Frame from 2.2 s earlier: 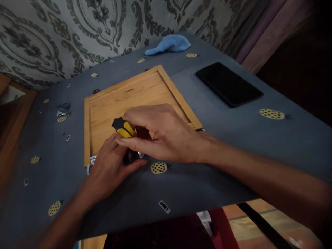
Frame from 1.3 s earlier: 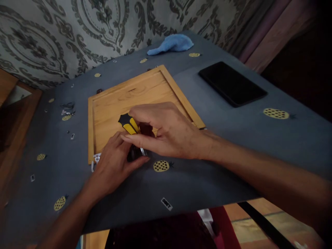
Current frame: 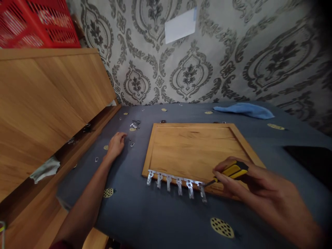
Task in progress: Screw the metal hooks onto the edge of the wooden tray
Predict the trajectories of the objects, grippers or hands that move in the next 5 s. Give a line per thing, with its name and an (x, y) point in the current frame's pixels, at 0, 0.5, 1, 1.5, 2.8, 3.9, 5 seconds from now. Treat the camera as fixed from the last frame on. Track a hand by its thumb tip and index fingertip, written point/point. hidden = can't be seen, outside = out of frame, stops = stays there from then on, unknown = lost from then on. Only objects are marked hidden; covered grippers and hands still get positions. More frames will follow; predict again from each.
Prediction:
yellow and black screwdriver: (227, 174) (228, 175) (229, 175) (233, 176) (231, 175) (237, 177) (237, 176)
small metal screw: hidden hidden hidden hidden (155, 150) (198, 184) hidden
left hand: (130, 138)/(128, 134) (131, 143)/(129, 140) (129, 141)/(127, 143) (129, 142)/(126, 143) (155, 152)/(153, 151) (197, 185)/(198, 186) unknown
right hand: (215, 172)/(217, 175) (217, 174)/(218, 176) (214, 175)/(220, 179) (215, 178)/(222, 182) (216, 176)/(223, 182) (223, 177)/(257, 194) (219, 175)/(265, 195)

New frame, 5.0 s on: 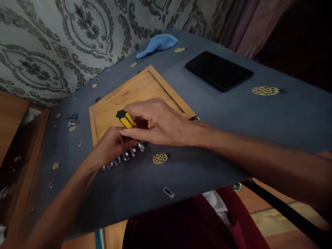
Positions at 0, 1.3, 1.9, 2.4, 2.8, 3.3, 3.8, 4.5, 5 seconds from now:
yellow and black screwdriver: (128, 122) (130, 122) (138, 119) (149, 114) (188, 125) (179, 130) (181, 128) (182, 135) (182, 135)
right hand: (120, 130)/(146, 124) (121, 130)/(142, 129) (120, 133)/(131, 132) (124, 129)/(130, 129) (170, 131)/(167, 128) (164, 141)/(167, 132) (168, 136)/(170, 130) (145, 157)/(147, 156) (152, 152)/(149, 153)

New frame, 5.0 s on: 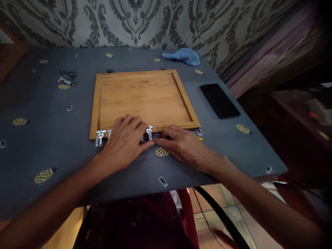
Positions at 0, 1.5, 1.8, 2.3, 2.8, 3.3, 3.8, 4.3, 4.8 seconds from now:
small metal screw: hidden hidden hidden hidden (161, 133) (150, 129) (149, 129) (147, 128) hidden
right hand: (160, 143)/(153, 143) (163, 146)/(160, 149) (161, 147)/(160, 153) (164, 146)/(164, 155) (162, 135)/(162, 137) (150, 130)/(152, 128) (147, 130)/(150, 127) (143, 131)/(152, 129) (186, 138)/(185, 130)

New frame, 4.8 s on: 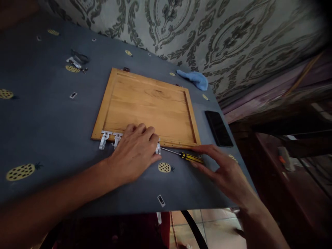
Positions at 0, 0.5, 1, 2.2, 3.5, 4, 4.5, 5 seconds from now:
yellow and black screwdriver: (185, 156) (185, 156) (200, 151) (203, 131) (182, 120) (189, 127) stops
right hand: (191, 159)/(190, 149) (202, 166)/(197, 161) (211, 154)/(212, 147) (203, 131)/(197, 129) (170, 124)/(174, 124) (178, 133)/(178, 127) (182, 133)/(179, 126) (182, 134)/(178, 124)

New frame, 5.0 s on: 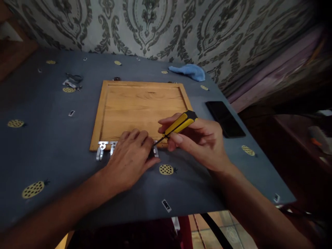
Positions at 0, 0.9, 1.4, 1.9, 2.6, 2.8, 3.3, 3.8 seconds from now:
yellow and black screwdriver: (175, 127) (196, 118) (189, 119) (184, 124) (183, 124) (181, 121) (181, 123) (188, 122)
left hand: (157, 158)/(152, 145) (161, 156)/(154, 145) (161, 156)/(155, 143) (161, 155)/(156, 141) (163, 156)/(156, 142) stops
right hand: (166, 136)/(161, 126) (192, 126)/(177, 126) (186, 127)/(173, 126) (171, 135)/(180, 133) (174, 135)/(178, 133) (172, 133)/(176, 130) (170, 135)/(175, 131) (173, 130)/(183, 131)

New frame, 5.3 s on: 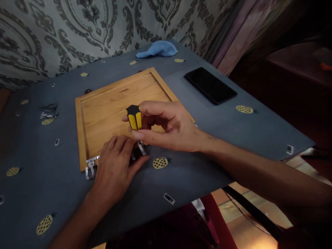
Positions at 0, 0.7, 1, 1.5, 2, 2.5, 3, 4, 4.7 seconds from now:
yellow and black screwdriver: (135, 122) (139, 116) (139, 117) (134, 122) (134, 122) (136, 123) (147, 115) (140, 124) (141, 121)
right hand: (129, 137)/(133, 131) (128, 130)/(141, 128) (129, 129)/(138, 128) (129, 136)/(134, 132) (129, 136)/(132, 128) (130, 136)/(135, 128) (128, 129)/(151, 125) (127, 136)/(145, 130) (127, 137)/(143, 129)

